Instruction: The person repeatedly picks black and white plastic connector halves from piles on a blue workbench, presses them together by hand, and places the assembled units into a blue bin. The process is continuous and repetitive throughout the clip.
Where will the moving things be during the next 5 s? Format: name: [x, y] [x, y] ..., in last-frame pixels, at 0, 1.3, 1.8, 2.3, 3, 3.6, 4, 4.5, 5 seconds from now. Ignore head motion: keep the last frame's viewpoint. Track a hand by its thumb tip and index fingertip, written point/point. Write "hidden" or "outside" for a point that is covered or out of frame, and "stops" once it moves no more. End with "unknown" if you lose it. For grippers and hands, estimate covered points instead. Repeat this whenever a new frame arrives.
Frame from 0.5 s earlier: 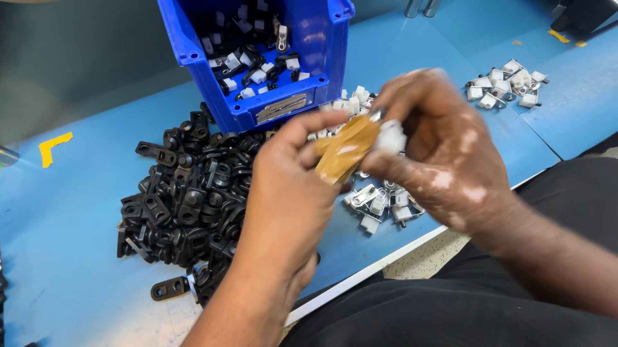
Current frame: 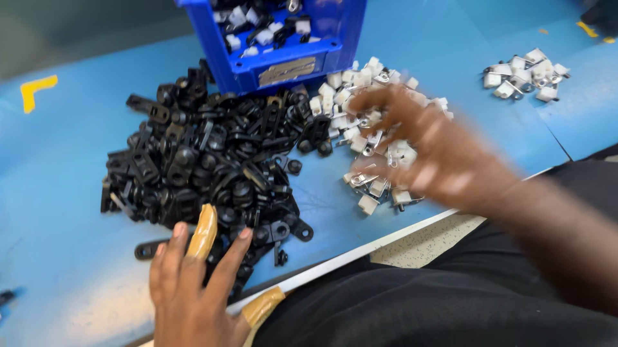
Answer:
black plastic connector half: hidden hidden hidden [317, 114] [345, 158] [378, 139] [376, 99] [360, 97] [373, 87]
white connector half with metal tab: hidden hidden hidden hidden [369, 122] [382, 120] [393, 75] [394, 96] [382, 47]
left hand: [270, 280]/[251, 226] [326, 235]/[322, 196] [336, 203]/[324, 183] [293, 130]/[305, 98] [321, 151]/[333, 128] [342, 131]/[359, 128] [356, 119]/[365, 53] [330, 105]/[353, 102] [357, 97]/[359, 22]
right hand: [340, 153]/[334, 111] [378, 173]/[371, 155] [360, 187]/[356, 170] [352, 184]/[356, 161] [375, 134]/[370, 107] [395, 127]/[376, 104] [393, 93]/[388, 67] [391, 99]/[388, 71] [386, 81]/[384, 41]

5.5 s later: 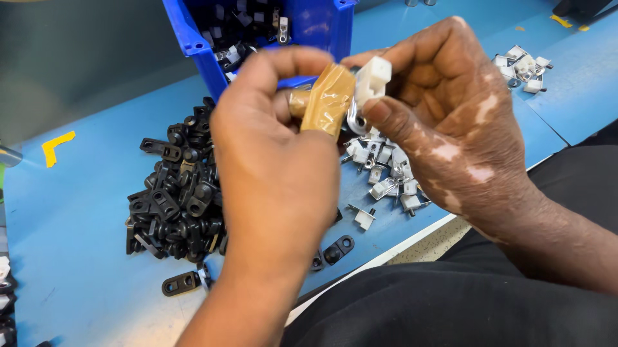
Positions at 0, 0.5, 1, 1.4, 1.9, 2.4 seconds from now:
black plastic connector half: [354, 118] [337, 117] [317, 117] [305, 159] [373, 114] hidden
white connector half with metal tab: [371, 83] [361, 96] [363, 127] [322, 161] [379, 135] hidden
left hand: [336, 98]/[334, 56] [302, 120]/[299, 85] [297, 123]/[287, 94] [295, 147]/[291, 90] [325, 112]/[325, 62] [346, 210]/[328, 193]
right hand: [373, 113]/[393, 68] [338, 122]/[355, 82] [313, 134]/[331, 109] [319, 194]/[348, 128] [353, 178]/[406, 69] [367, 126]/[359, 100]

